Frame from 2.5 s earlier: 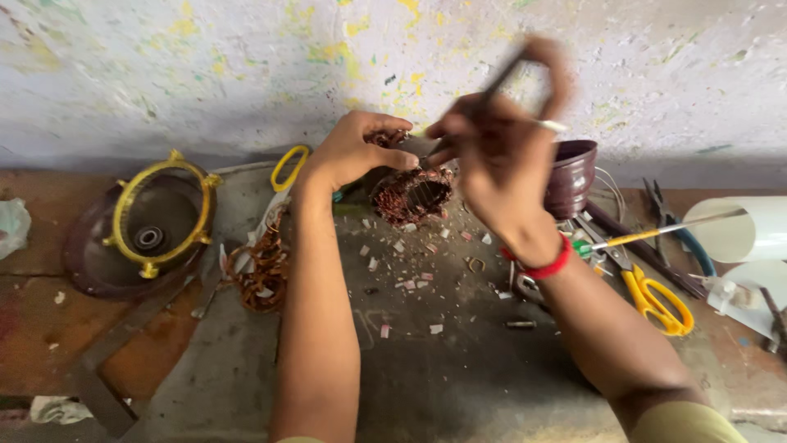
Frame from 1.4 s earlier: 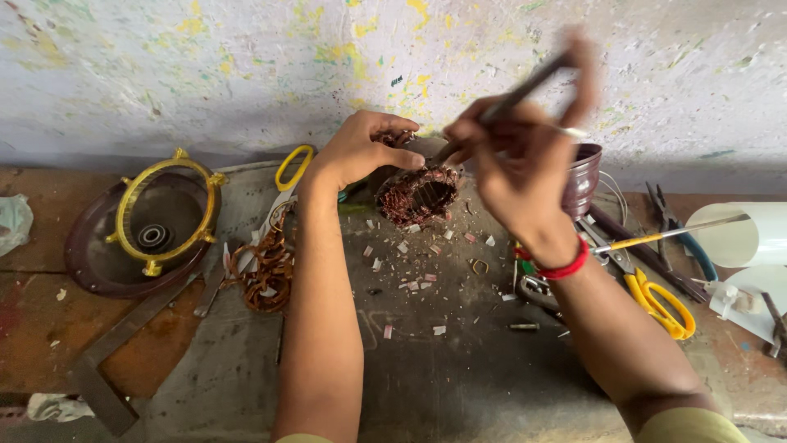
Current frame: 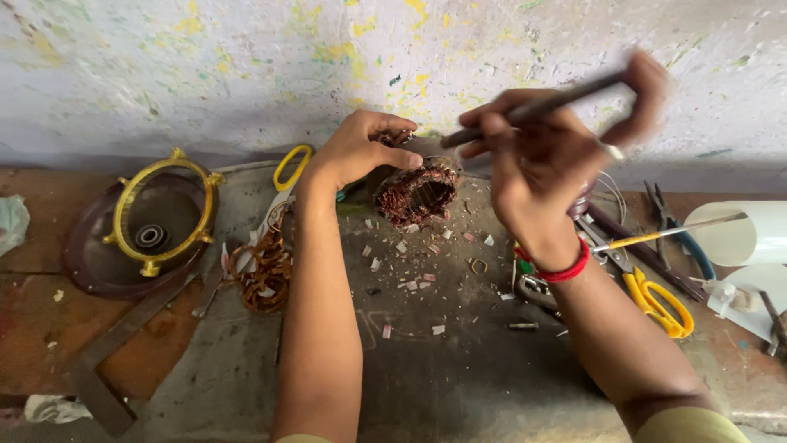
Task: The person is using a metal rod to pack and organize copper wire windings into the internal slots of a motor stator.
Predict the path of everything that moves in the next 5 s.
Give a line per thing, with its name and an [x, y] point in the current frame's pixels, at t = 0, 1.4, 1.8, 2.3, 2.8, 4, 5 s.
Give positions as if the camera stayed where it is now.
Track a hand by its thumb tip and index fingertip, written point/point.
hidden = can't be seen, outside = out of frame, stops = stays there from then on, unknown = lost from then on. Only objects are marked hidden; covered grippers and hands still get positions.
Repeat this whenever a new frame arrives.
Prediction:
dark metal rod: [535, 108] [570, 112] [566, 122] [471, 129] [554, 121] [526, 107] [486, 121]
left hand: [417, 168]/[414, 128] [395, 166]/[402, 128] [397, 170]/[401, 132] [400, 171]/[404, 134] [399, 171]/[402, 134] [402, 170]/[404, 134] [409, 164]/[395, 133]
right hand: [481, 117]/[487, 106] [529, 110]/[529, 95] [515, 121]/[526, 98] [458, 135]/[517, 74] [507, 119]/[506, 111] [490, 112]/[550, 54] [481, 114]/[553, 72]

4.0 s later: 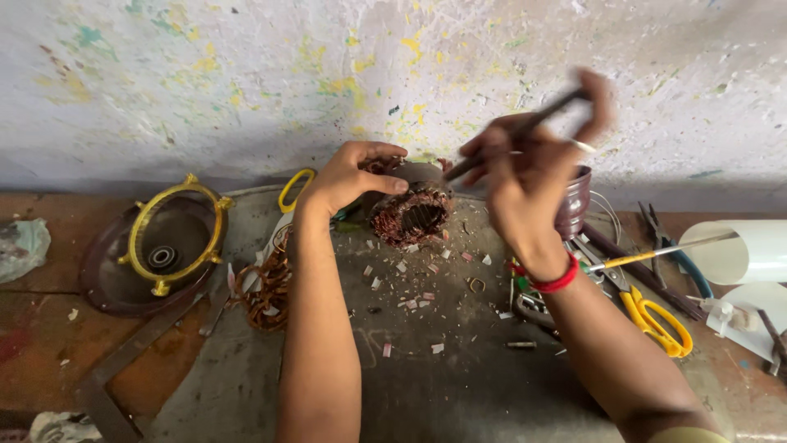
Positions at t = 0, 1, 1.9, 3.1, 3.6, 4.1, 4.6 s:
motor stator with copper windings: [411, 202] [418, 191] [440, 195] [424, 189] [428, 189] [429, 186] [442, 191]
dark metal rod: [515, 133] [478, 145] [503, 127] [514, 129] [522, 147] [469, 125] [492, 121]
left hand: [402, 190]/[405, 156] [409, 184]/[397, 154] [452, 183]/[444, 155] [409, 174]/[406, 149] [414, 177]/[410, 151] [423, 175]/[413, 148] [442, 179]/[434, 148]
right hand: [482, 137]/[535, 85] [473, 139]/[538, 102] [490, 126]/[555, 74] [480, 148]/[520, 82] [452, 150]/[519, 78] [470, 138]/[523, 79] [488, 128]/[522, 74]

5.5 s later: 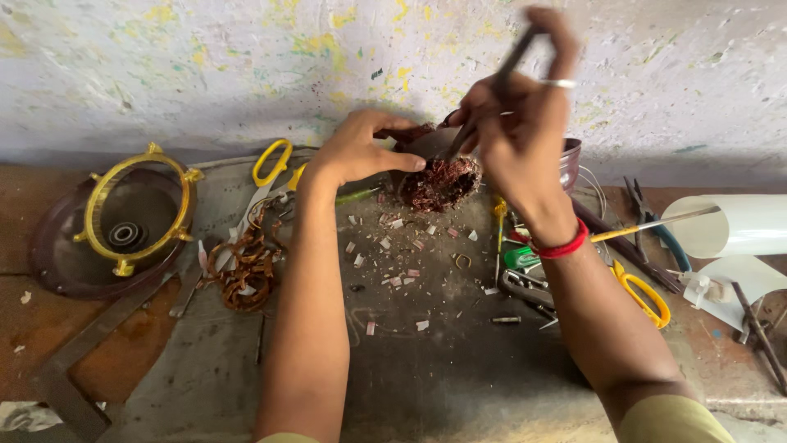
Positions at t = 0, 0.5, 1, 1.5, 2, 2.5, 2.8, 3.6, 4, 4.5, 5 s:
motor stator with copper windings: [439, 169] [436, 170] [433, 171] [433, 175] [441, 169] [440, 171] [443, 170] [445, 170] [439, 169] [430, 164] [416, 169]
dark metal rod: [492, 91] [516, 91] [465, 105] [450, 111] [509, 100] [483, 100] [501, 90] [552, 87] [491, 100] [513, 95] [487, 109]
left hand: [420, 172]/[406, 128] [414, 175]/[407, 132] [409, 183]/[404, 137] [407, 186]/[400, 134] [409, 192]/[409, 129] [412, 184]/[414, 134] [414, 185]/[415, 131] [410, 187]/[414, 134] [414, 186]/[420, 133] [422, 177]/[421, 138] [417, 177]/[409, 122]
right hand: [487, 89]/[540, 32] [489, 102]/[533, 53] [462, 112]/[495, 41] [455, 127]/[480, 47] [486, 107]/[487, 74] [480, 108]/[493, 41] [496, 93]/[530, 29] [495, 103]/[537, 26] [487, 99]/[520, 27] [507, 93]/[564, 17] [479, 95]/[528, 47]

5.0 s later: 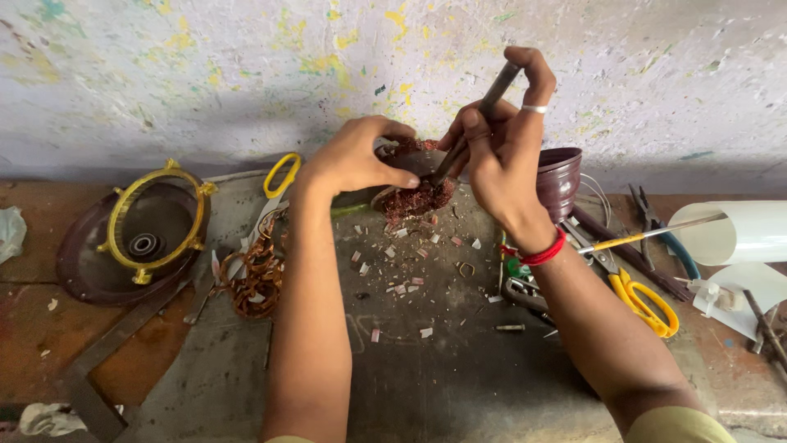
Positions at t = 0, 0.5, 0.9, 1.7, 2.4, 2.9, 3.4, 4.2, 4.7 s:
dark metal rod: [476, 122] [468, 117] [495, 114] [534, 99] [531, 113] [517, 100] [482, 116] [528, 118] [518, 116]
left hand: [413, 187]/[406, 135] [404, 182]/[405, 136] [400, 176]/[401, 135] [399, 171]/[401, 133] [400, 167]/[401, 133] stops
right hand: [468, 109]/[511, 62] [474, 113]/[498, 69] [495, 100]/[551, 55] [506, 97]/[570, 46] [503, 104]/[529, 80] [497, 97]/[565, 55] [485, 104]/[539, 57] [520, 107]/[586, 67] [525, 110]/[583, 61]

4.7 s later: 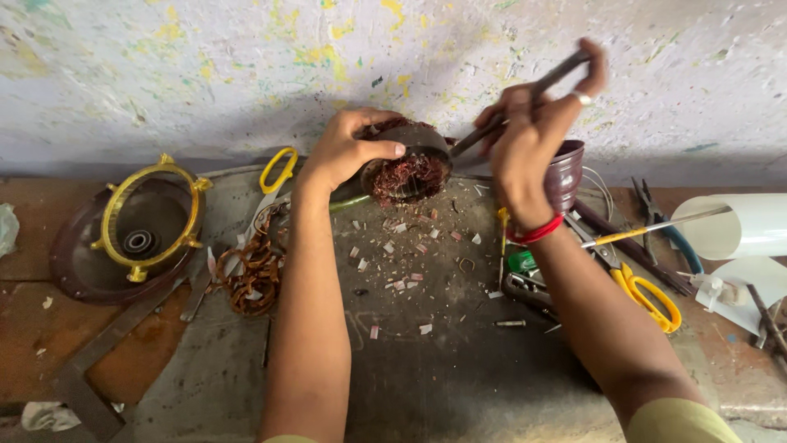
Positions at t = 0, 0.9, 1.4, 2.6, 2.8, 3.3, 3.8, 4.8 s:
motor stator with copper windings: [407, 161] [403, 160] [407, 161] [404, 160] [401, 158] [390, 157] [385, 152] [384, 162]
dark metal rod: [518, 103] [517, 94] [531, 118] [535, 110] [513, 104] [537, 117] [502, 90] [459, 108]
left hand: [398, 153]/[399, 121] [398, 152]/[398, 121] [404, 152]/[396, 119] [397, 153]/[397, 122] [395, 150]/[396, 118] [362, 153]/[366, 115] [351, 149]/[355, 115] [357, 162]/[359, 120]
right hand: [524, 97]/[585, 45] [524, 75]/[589, 36] [483, 108]/[545, 55] [522, 98]/[614, 76] [520, 95]/[614, 56] [512, 107]/[594, 66] [495, 81]/[556, 40] [463, 93]/[529, 45]

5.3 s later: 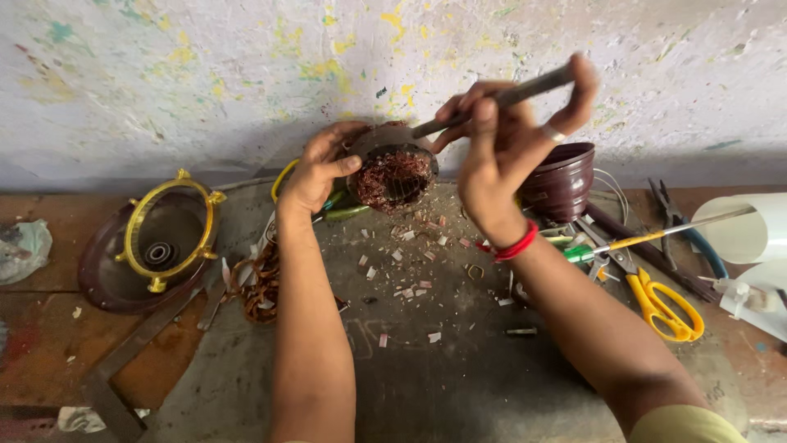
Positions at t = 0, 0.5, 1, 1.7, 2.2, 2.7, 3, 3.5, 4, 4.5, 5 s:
dark metal rod: [493, 102] [474, 103] [433, 127] [461, 106] [508, 107] [489, 104] [478, 98] [447, 117] [491, 112] [479, 105] [424, 136]
left hand: [360, 164]/[360, 130] [364, 169]/[363, 131] [362, 170]/[365, 130] [362, 169]/[366, 130] [360, 166]/[360, 130] [364, 164]/[365, 126] [376, 169]/[378, 128] [387, 171]/[388, 129] [390, 172]/[392, 129] [393, 167]/[393, 124] [399, 171]/[400, 129]
right hand: [463, 107]/[543, 74] [454, 102]/[517, 50] [437, 114]/[487, 72] [464, 93]/[521, 44] [477, 100]/[543, 63] [503, 95]/[552, 64] [488, 81]/[544, 39] [429, 110]/[467, 51] [472, 108]/[530, 75] [472, 104]/[528, 56] [414, 124]/[432, 67]

